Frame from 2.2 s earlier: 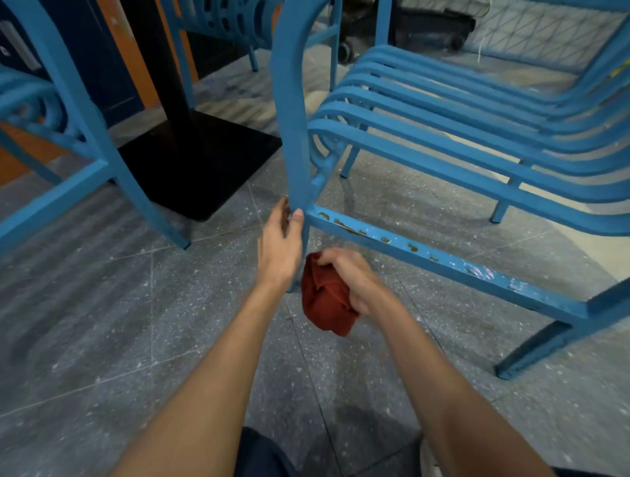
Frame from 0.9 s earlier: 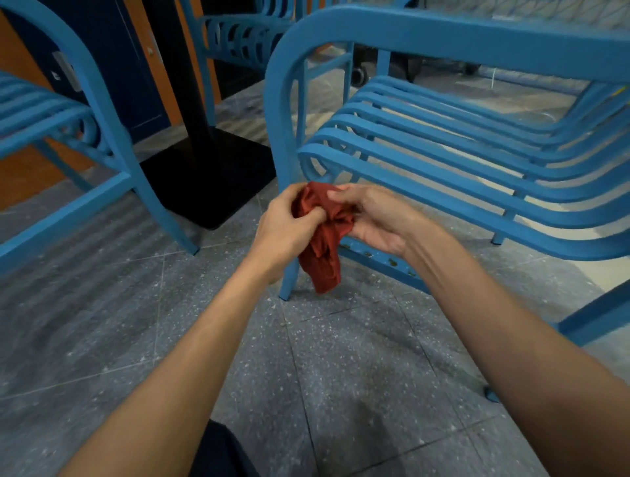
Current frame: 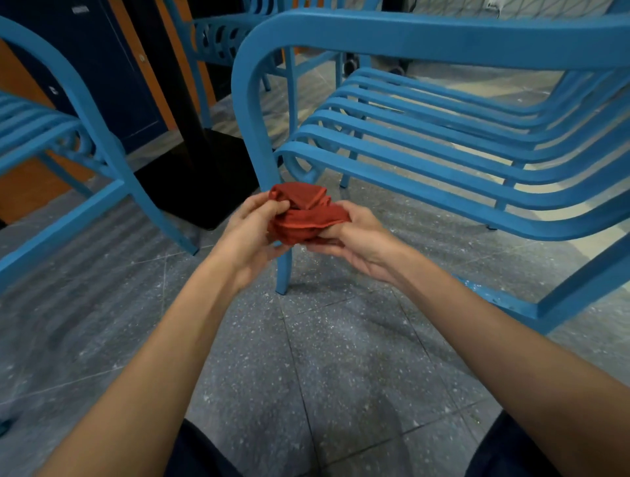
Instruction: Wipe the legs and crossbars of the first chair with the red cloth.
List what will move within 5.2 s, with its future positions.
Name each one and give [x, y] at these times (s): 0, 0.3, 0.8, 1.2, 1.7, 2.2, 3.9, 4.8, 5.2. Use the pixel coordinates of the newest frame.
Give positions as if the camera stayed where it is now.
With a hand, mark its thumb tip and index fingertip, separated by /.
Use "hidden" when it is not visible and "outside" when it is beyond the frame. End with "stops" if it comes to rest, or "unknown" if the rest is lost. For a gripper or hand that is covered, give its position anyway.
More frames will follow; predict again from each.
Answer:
red cloth: [303, 212] [310, 206] [314, 214] [314, 228] [314, 222] [315, 217] [305, 228] [304, 232] [315, 215]
left hand: [288, 204]/[290, 196] [343, 216]/[312, 201] [296, 225]/[296, 210] [302, 232]/[305, 220] [311, 225]/[312, 218] [306, 215]/[307, 210] [306, 228]/[300, 217] [301, 221]/[293, 217] [306, 214]/[311, 196]
right hand: [311, 234]/[311, 212] [308, 232]/[304, 210] [338, 230]/[335, 218] [342, 241]/[338, 240] [340, 241]/[336, 235] [339, 246]/[339, 245] [351, 246]/[334, 234] stops

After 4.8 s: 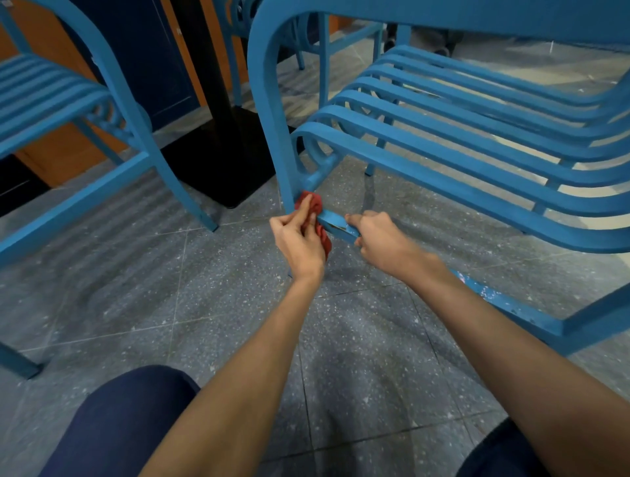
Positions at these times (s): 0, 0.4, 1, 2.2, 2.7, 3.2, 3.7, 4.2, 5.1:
red cloth: [316, 218] [329, 202] [329, 205] [346, 227] [352, 233] [365, 234] [361, 235] [363, 241] [356, 231]
left hand: [313, 206]/[306, 202] [319, 200]/[326, 182] [320, 207]/[332, 196] [346, 216]/[353, 213] [350, 220]/[363, 217] [361, 230]/[370, 221] [355, 229]/[368, 223] [359, 233]/[373, 228] [349, 223]/[362, 218]
right hand: [363, 236]/[346, 220] [364, 236]/[347, 222] [360, 235]/[348, 220] [359, 236]/[364, 226] [395, 258]/[394, 250] stops

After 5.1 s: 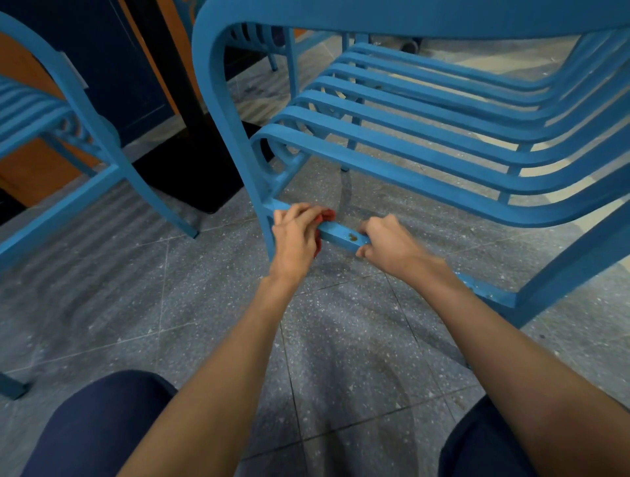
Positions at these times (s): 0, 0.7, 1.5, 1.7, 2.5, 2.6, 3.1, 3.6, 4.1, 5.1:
red cloth: [322, 225] [338, 256] [301, 238] [322, 250] [309, 233] [295, 200] [325, 240] [332, 241] [341, 240] [333, 232]
left hand: [314, 219]/[327, 213] [340, 234]/[355, 226] [290, 220]/[284, 212] [314, 232]/[308, 224] [302, 217]/[300, 207] [288, 197]/[293, 184] [330, 224]/[340, 220] [335, 224]/[346, 224] [335, 229]/[350, 222] [329, 221]/[338, 222]

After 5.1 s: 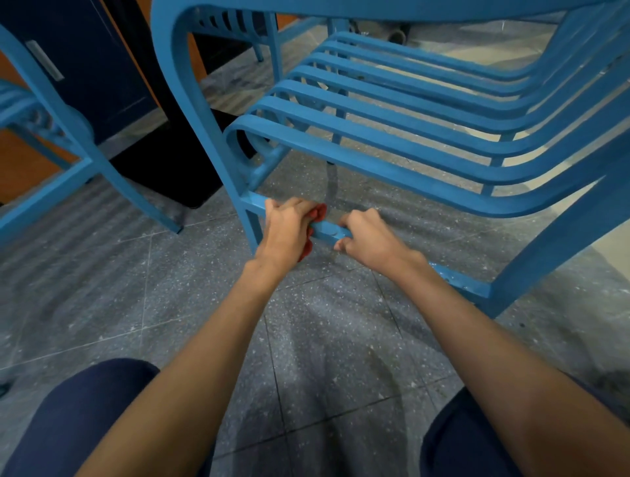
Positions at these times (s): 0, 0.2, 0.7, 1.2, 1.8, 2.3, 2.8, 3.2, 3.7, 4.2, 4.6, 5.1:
red cloth: [312, 225] [323, 247] [338, 246] [314, 228] [268, 221] [301, 238] [337, 221] [356, 235] [354, 231] [343, 230] [350, 242] [327, 230]
left hand: [308, 214]/[317, 215] [326, 226]/[335, 221] [335, 227]/[341, 221] [305, 213]/[315, 211] [262, 198]/[272, 192] [296, 218]/[307, 207] [324, 183]/[335, 194] [307, 231]/[308, 208] [303, 220]/[305, 203] [304, 223]/[305, 208] [301, 224]/[302, 209] [296, 222]/[302, 208]
right hand: [335, 241]/[339, 232] [336, 244]/[338, 231] [342, 245]/[349, 237] [342, 251]/[350, 236] [346, 248]/[351, 236] [344, 251]/[350, 236] [307, 221]/[319, 177] [354, 238]/[346, 223] [348, 220]/[347, 215] [336, 222]/[341, 221] [345, 247]/[347, 227] [329, 246]/[323, 222]

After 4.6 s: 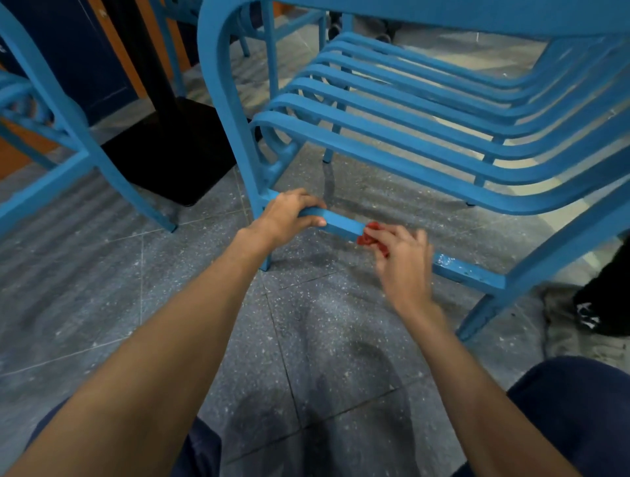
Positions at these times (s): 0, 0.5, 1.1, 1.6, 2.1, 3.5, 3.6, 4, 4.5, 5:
red cloth: [373, 238] [350, 227] [390, 240] [391, 246] [386, 243] [476, 273] [478, 267] [479, 275] stops
left hand: [323, 221]/[321, 206] [317, 219]/[321, 206] [318, 220]/[322, 205] [319, 219]/[320, 204] [366, 238]/[368, 220] stops
right hand: [369, 243]/[370, 223] [352, 242]/[346, 219] [391, 240]/[389, 224] [394, 255]/[387, 233] [394, 246]/[389, 230] [479, 283]/[478, 261] [488, 275]/[483, 263] [490, 285]/[487, 265] [485, 283]/[482, 265] [485, 282]/[485, 260]

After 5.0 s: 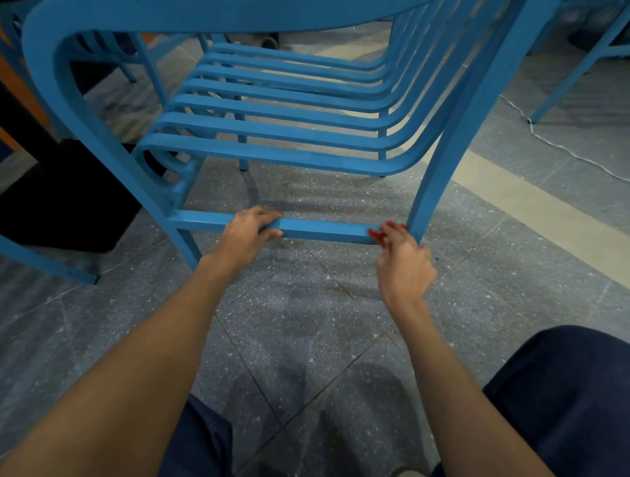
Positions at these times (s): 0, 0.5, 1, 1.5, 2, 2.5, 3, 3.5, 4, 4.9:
red cloth: [384, 234] [366, 237] [312, 229] [317, 237] [389, 256] [383, 255] [379, 256] [375, 256] [372, 254] [310, 250]
left hand: [280, 229]/[279, 211] [279, 230]/[277, 211] [279, 230]/[276, 211] [280, 231]/[277, 213] [286, 233]/[292, 211] [287, 236]/[292, 212] [288, 236]/[291, 213] [287, 235]/[291, 212] [287, 237]/[290, 213] [249, 225]/[243, 210]
right hand: [388, 238]/[384, 219] [365, 242]/[360, 223] [311, 234]/[309, 213] [312, 242]/[309, 225] [404, 246]/[411, 245] [403, 248]/[406, 246] [399, 244]/[402, 246] [394, 244]/[398, 247] [392, 244]/[396, 244] [333, 240]/[336, 240]

